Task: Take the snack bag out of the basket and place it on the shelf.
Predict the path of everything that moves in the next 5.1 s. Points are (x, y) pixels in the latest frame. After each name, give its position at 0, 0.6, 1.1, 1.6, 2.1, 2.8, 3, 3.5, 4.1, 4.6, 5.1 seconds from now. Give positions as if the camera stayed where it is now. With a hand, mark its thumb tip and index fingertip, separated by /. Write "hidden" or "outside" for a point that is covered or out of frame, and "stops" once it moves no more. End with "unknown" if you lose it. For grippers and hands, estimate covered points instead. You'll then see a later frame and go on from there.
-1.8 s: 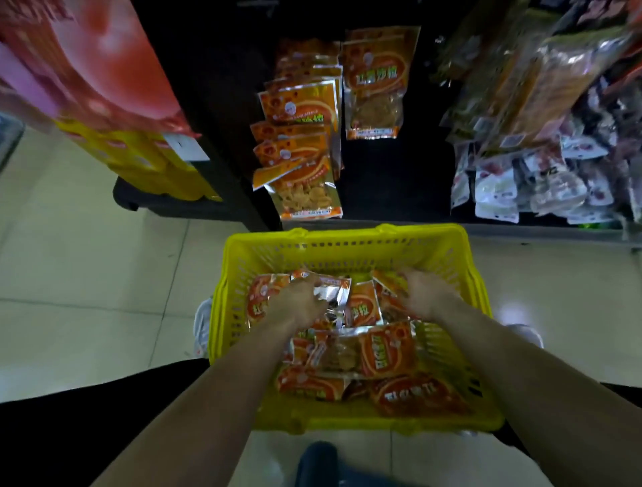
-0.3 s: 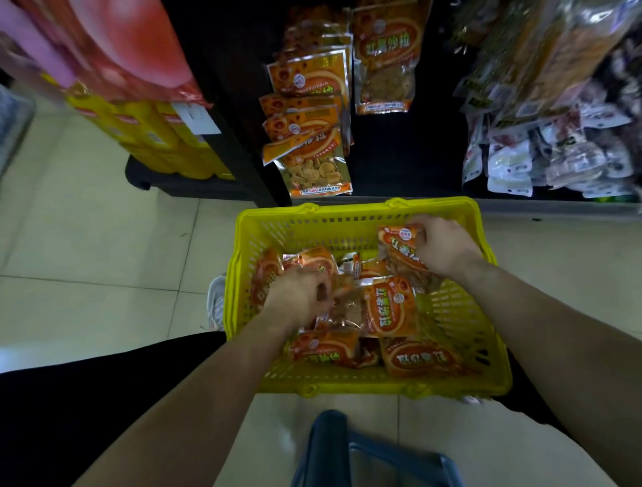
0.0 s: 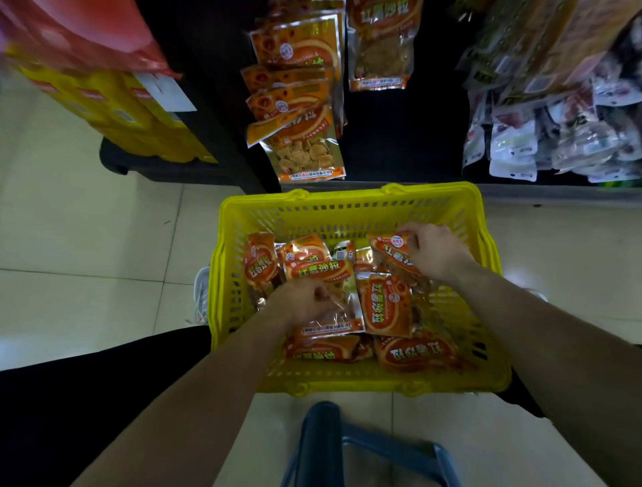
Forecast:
orange snack bag: (398, 259) (396, 251) (425, 265) (443, 236) (415, 169) (382, 149) (374, 141) (369, 143) (421, 44) (386, 39) (379, 43)
orange snack bag: (329, 296) (335, 301) (326, 249) (312, 216) (325, 176) hidden hidden hidden hidden hidden hidden
left hand: (334, 304)/(326, 298) (334, 280)/(313, 251) (328, 255)/(312, 237) (355, 183)/(328, 160) (350, 105)/(349, 90) (313, 54)/(354, 18) (314, 42)/(353, 16) (336, 65)/(373, 33) (393, 121)/(388, 93) (395, 100)/(385, 57) (389, 101)/(378, 64)
right hand: (408, 232)/(397, 227) (400, 224)/(403, 224) (398, 228)/(411, 228) (378, 158)/(365, 70) (368, 94)/(411, 96) (400, 46)/(420, 40) (402, 45)/(420, 49) (378, 85)/(380, 76) outside outside (401, 19)/outside

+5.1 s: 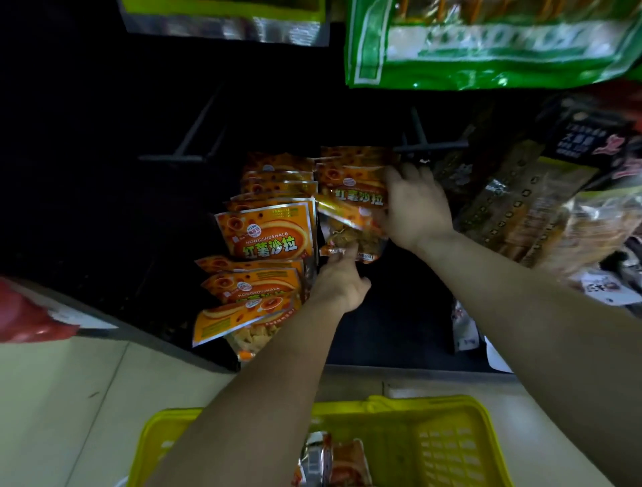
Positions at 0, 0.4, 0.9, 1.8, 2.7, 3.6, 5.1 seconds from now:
orange snack bag: (253, 326) (253, 326) (288, 397) (266, 394) (270, 325) (273, 305) (261, 350)
left hand: (366, 277)/(352, 238) (371, 323)/(358, 273) (272, 438)/(273, 391) (223, 433)/(227, 384) (254, 386)/(257, 357) (272, 350)/(268, 316) outside
right hand: (373, 210)/(387, 176) (394, 275)/(401, 245) (376, 441)/(377, 389) (258, 478)/(265, 383) (280, 325)/(300, 294) (267, 259)/(286, 246) outside

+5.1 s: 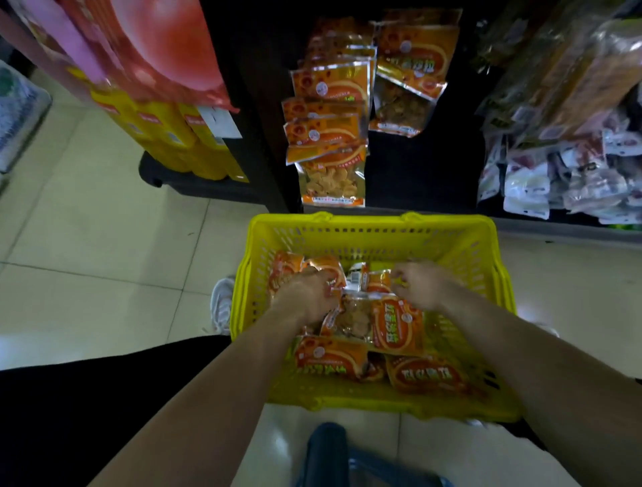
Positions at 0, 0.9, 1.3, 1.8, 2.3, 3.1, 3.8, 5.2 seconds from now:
orange snack bag: (374, 322) (366, 298) (333, 328) (330, 323) (328, 322) (339, 286) (343, 279) (496, 41)
orange snack bag: (321, 276) (326, 303) (328, 279) (317, 270) (317, 269) hidden hidden (337, 89)
left hand: (340, 296)/(335, 275) (357, 277)/(339, 236) (316, 271)/(309, 270) (300, 265)/(300, 262) (293, 259)/(298, 257) (319, 257)/(321, 261) (320, 255)/(329, 250) (295, 16)/(322, 30)
right hand: (389, 285)/(393, 278) (373, 268)/(367, 264) (370, 273)/(384, 261) (332, 304)/(344, 296) (336, 303)/(342, 298) (346, 260)/(350, 250) (343, 253)/(344, 247) (541, 10)/(535, 14)

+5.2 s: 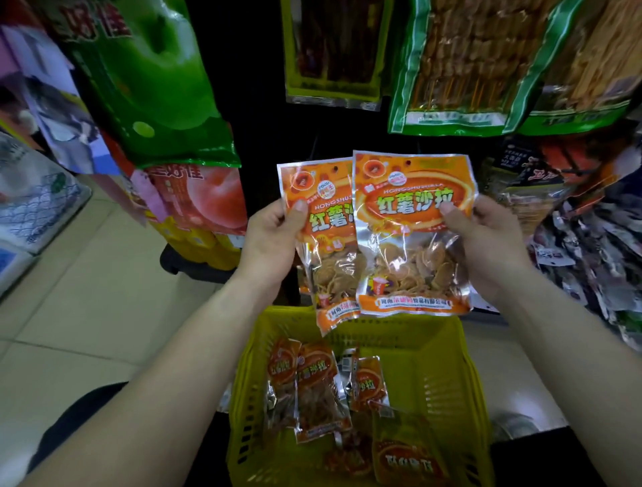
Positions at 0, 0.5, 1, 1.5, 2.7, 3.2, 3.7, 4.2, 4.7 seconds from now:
orange snack bag: (413, 234) (379, 254) (375, 259) (375, 266) (391, 245) (381, 231) (383, 228) (381, 220) (381, 220)
orange snack bag: (326, 241) (317, 212) hidden hidden hidden hidden hidden hidden hidden
left hand: (301, 202)/(317, 208) (339, 216)/(340, 213) (339, 226)/(342, 212) (343, 229)/(345, 214) (400, 268)/(393, 252) (397, 262)/(383, 240) (400, 261)/(386, 235) (392, 259)/(381, 233) (395, 258)/(384, 236)
right hand: (446, 205)/(444, 205) (403, 220)/(407, 228) (397, 229)/(415, 213) (399, 230)/(414, 215) (399, 223)/(391, 216) (390, 212)/(384, 202) (392, 207)/(387, 190) (384, 201)/(381, 181) (399, 209)/(405, 182)

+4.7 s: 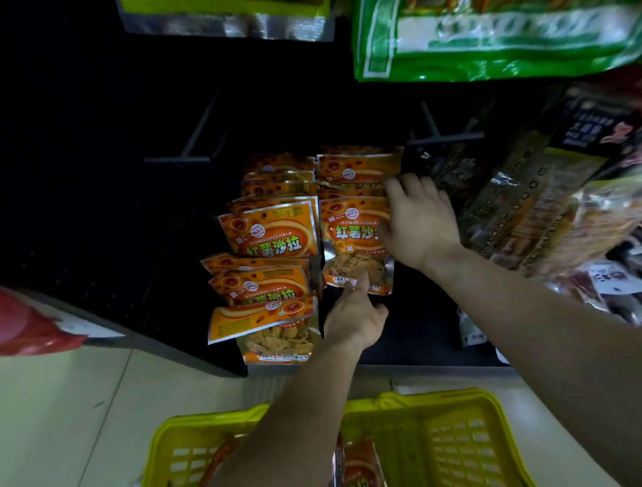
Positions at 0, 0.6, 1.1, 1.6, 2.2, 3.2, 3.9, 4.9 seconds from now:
left hand: (382, 300)/(362, 265) (344, 434)/(327, 374) outside/(286, 472) outside/(283, 433) outside/(308, 431) outside outside outside
right hand: (383, 226)/(388, 184) (439, 398)/(436, 341) outside/(381, 476) outside/(343, 463) outside outside (576, 418)/(555, 444) outside

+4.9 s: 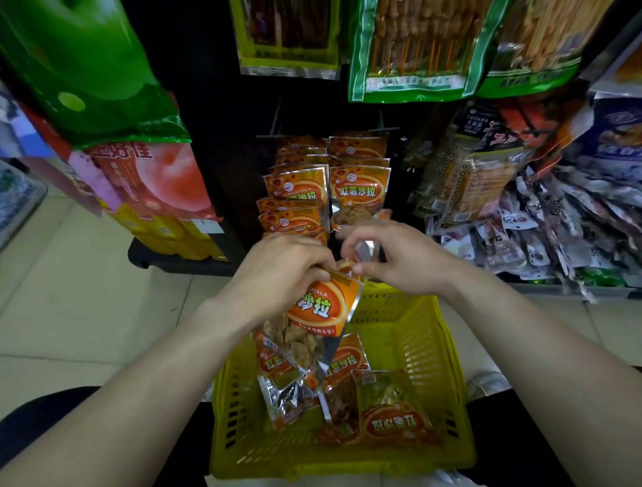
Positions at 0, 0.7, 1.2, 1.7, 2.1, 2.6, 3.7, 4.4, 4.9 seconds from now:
orange snack bag: (313, 319) (291, 264) (309, 257) (322, 277) (346, 279) (341, 272) (343, 284) (364, 289) (384, 217)
orange snack bag: (363, 251) (350, 244) (319, 277) hidden hidden hidden hidden hidden hidden
left hand: (329, 274)/(336, 270) (287, 239)/(290, 237) (300, 214)/(309, 227) (321, 259)/(334, 253) (326, 247)/(321, 238) (308, 231)/(311, 211) (318, 240)/(325, 221) (338, 258)/(335, 230) (326, 260)/(323, 245)
right hand: (349, 270)/(341, 256) (372, 229)/(367, 225) (332, 281)/(320, 271) (348, 255)/(348, 197) (357, 247)/(359, 238) (360, 230)/(374, 218) (365, 238)/(370, 244) (368, 258)/(362, 247) (391, 194)/(389, 183)

